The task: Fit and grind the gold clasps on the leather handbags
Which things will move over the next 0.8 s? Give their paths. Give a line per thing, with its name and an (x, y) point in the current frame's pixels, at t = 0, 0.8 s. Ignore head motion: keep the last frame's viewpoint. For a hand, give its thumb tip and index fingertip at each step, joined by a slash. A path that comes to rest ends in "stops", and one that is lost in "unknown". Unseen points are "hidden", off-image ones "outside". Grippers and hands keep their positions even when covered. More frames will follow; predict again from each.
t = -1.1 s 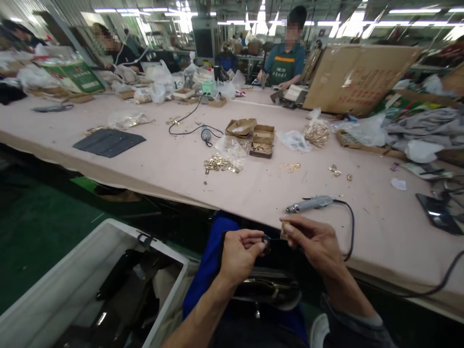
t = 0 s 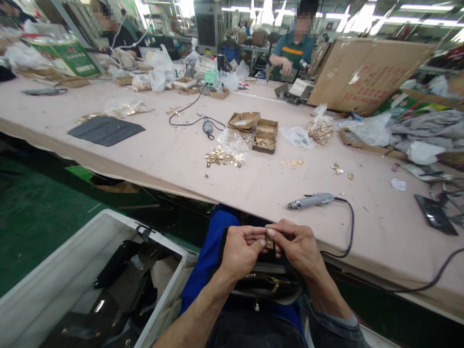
left hand: (268, 242)/(270, 233) (265, 242)/(255, 238)
right hand: (269, 232)/(265, 230) (268, 248)/(266, 255)

